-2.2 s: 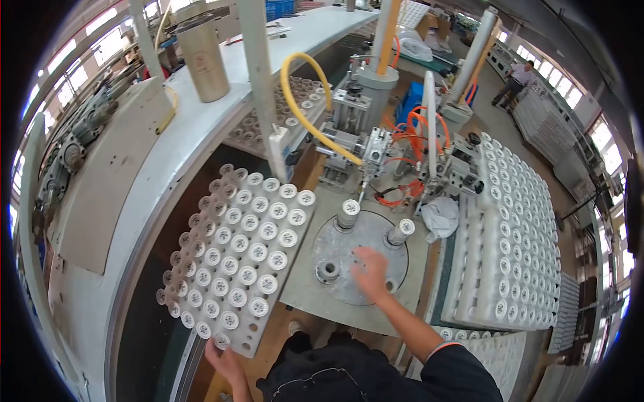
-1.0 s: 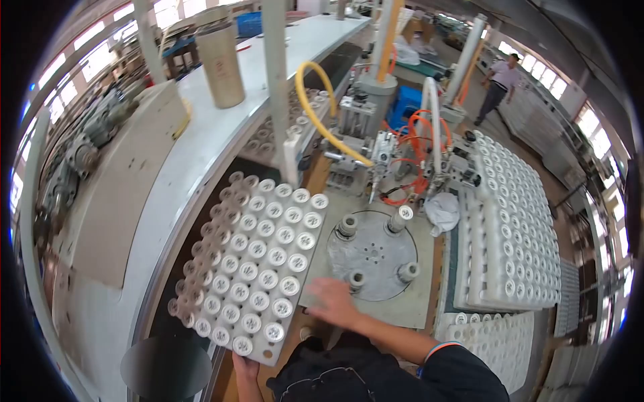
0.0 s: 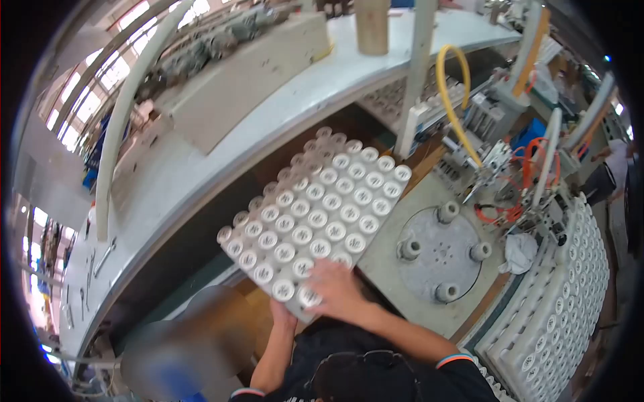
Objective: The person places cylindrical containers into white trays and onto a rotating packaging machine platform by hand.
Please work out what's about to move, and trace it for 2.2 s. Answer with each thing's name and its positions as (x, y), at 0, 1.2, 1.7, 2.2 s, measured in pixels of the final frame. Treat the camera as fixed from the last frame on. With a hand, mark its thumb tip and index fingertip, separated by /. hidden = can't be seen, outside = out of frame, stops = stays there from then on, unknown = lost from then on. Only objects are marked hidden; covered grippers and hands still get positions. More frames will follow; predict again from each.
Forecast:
white tray filled with cups: (314, 216) hidden hidden (397, 112)

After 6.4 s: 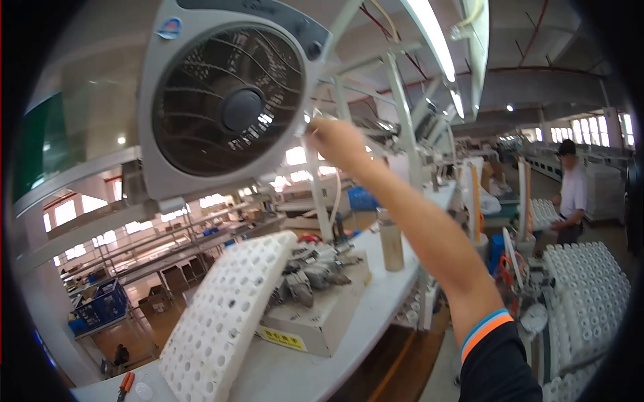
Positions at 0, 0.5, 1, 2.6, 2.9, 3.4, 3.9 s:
white perforated tray: hidden hidden hidden (376, 382) (385, 372) (405, 372) (411, 372)
white cylindrical cup: hidden hidden hidden hidden hidden (516, 344) (509, 310)

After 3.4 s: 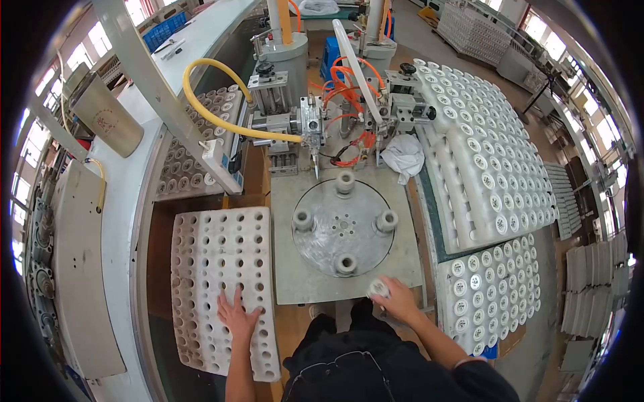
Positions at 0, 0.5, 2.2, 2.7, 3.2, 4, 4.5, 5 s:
white perforated tray: (223, 289) (231, 286) (230, 312) (229, 312) (227, 311) (237, 283) stops
white cylindrical cup: (378, 289) (341, 246) (341, 246) (341, 246) (341, 246) (341, 246) (455, 230) (426, 284)
white cylindrical cup: hidden hidden hidden hidden hidden (463, 286) (460, 270) (386, 243)
left hand: (260, 312)/(239, 289) (269, 312)/(249, 288) (283, 318)/(261, 295) unknown
right hand: (373, 298)/(380, 278) (334, 254)/(341, 228) (378, 249)/(382, 231) unknown

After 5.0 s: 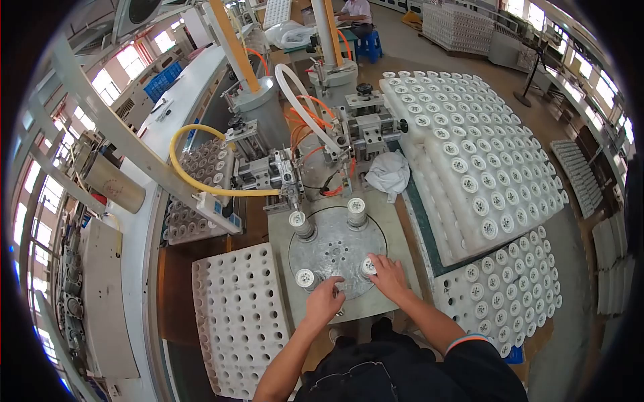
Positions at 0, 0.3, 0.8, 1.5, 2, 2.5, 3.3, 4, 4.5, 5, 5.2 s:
white cylindrical cup: (338, 310) (391, 282) hidden hidden hidden hidden hidden hidden hidden hidden hidden
white cylindrical cup: (356, 206) (356, 206) (342, 267) hidden hidden hidden hidden hidden hidden hidden hidden
white cylindrical cup: (297, 218) (297, 218) (297, 218) (297, 218) (297, 218) (376, 252) hidden hidden hidden hidden hidden
white cylindrical cup: (305, 277) (305, 277) (305, 277) (305, 277) (305, 277) (305, 277) (373, 256) (192, 264) hidden hidden hidden
white cylindrical cup: (370, 265) (306, 277) (306, 277) (306, 277) (306, 277) (306, 277) (306, 277) (306, 277) (306, 277) (374, 264) (363, 270)
white cylindrical cup: hidden hidden (361, 262) (304, 268) stops
white cylindrical cup: hidden hidden hidden hidden hidden (467, 276) (310, 280) stops
white cylindrical cup: hidden hidden hidden hidden hidden hidden (392, 289) (351, 265) (369, 209) stops
white cylindrical cup: hidden hidden hidden hidden hidden hidden hidden hidden hidden (488, 303) (427, 284)
left hand: (342, 294)/(341, 282) (348, 278)/(346, 267) (348, 279)/(348, 256) (197, 267)/(189, 263) (223, 271)/(215, 259) (374, 277)/(378, 262) (368, 270)/(368, 249) (208, 272)/(193, 260) (216, 278)/(201, 269) (377, 278)/(379, 256) (365, 277)/(368, 264)
right hand: (370, 276)/(373, 253) (374, 293)/(381, 265) (372, 263)/(371, 244) (419, 314)/(422, 302) (467, 286)/(481, 274) (455, 282)/(469, 265) (385, 288)/(394, 266) (371, 276)/(372, 257) (475, 318)/(487, 309) (470, 308)/(487, 292) (417, 292)/(429, 272)

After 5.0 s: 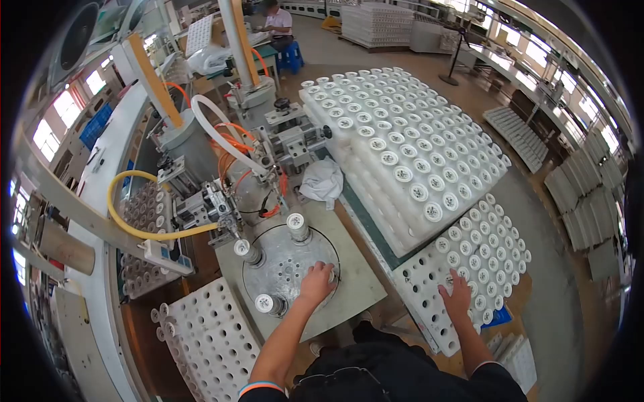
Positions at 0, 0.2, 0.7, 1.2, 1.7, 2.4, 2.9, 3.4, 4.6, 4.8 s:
white cylindrical cup: (295, 221) (295, 221) (295, 221) (316, 276) (168, 310) hidden hidden hidden hidden hidden
white cylindrical cup: (241, 247) (241, 247) (241, 247) (241, 247) (241, 247) (241, 247) (359, 274) hidden hidden hidden
white cylindrical cup: (450, 282) (380, 282) (320, 291) (250, 245) stops
white cylindrical cup: hidden hidden hidden hidden (323, 279) (260, 301) stops
white cylindrical cup: hidden hidden hidden hidden hidden hidden (455, 305) (316, 290) (256, 294) (256, 294)
left hand: (334, 286)/(330, 265) (321, 289)/(320, 276) (293, 296)/(291, 285) (317, 289)/(316, 268) (181, 313)/(165, 303) (238, 310)/(229, 296) (325, 291)/(325, 279) (290, 308)/(286, 296) (198, 306)/(181, 300) (203, 313)/(179, 301)
right hand: (437, 290)/(449, 270) (377, 289)/(383, 268) (327, 300)/(324, 273) (335, 268)/(333, 247) (315, 290)/(306, 274) (460, 328)/(475, 314) (445, 311)/(457, 292) (325, 299)/(315, 276) (374, 294)/(372, 283) (426, 275)/(429, 264)

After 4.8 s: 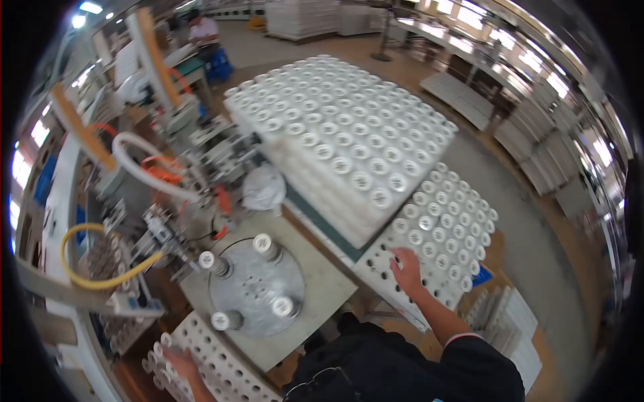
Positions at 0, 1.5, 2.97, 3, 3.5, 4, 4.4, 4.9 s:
white cylindrical cup: (220, 321) (220, 321) (220, 321) (220, 321) (290, 278) hidden hidden hidden
white cylindrical cup: (283, 307) (283, 307) (283, 307) (283, 307) (283, 307) (283, 307) (283, 307) (257, 323)
white cylindrical cup: hidden hidden hidden hidden (429, 251) (288, 288) stops
left hand: (187, 351)/(162, 346) (271, 323)/(264, 315) (199, 347)/(171, 335) (201, 348)/(173, 336) (296, 288)/(289, 274) (267, 318)/(262, 308) (277, 297)/(268, 278) (273, 318)/(253, 300)
right hand: (389, 262)/(390, 251) (301, 315)/(287, 297) (402, 262)/(405, 249) (411, 258)/(415, 245) (425, 261)/(434, 240) (295, 299)/(285, 279) (288, 332)/(277, 318) (288, 288)/(276, 277)

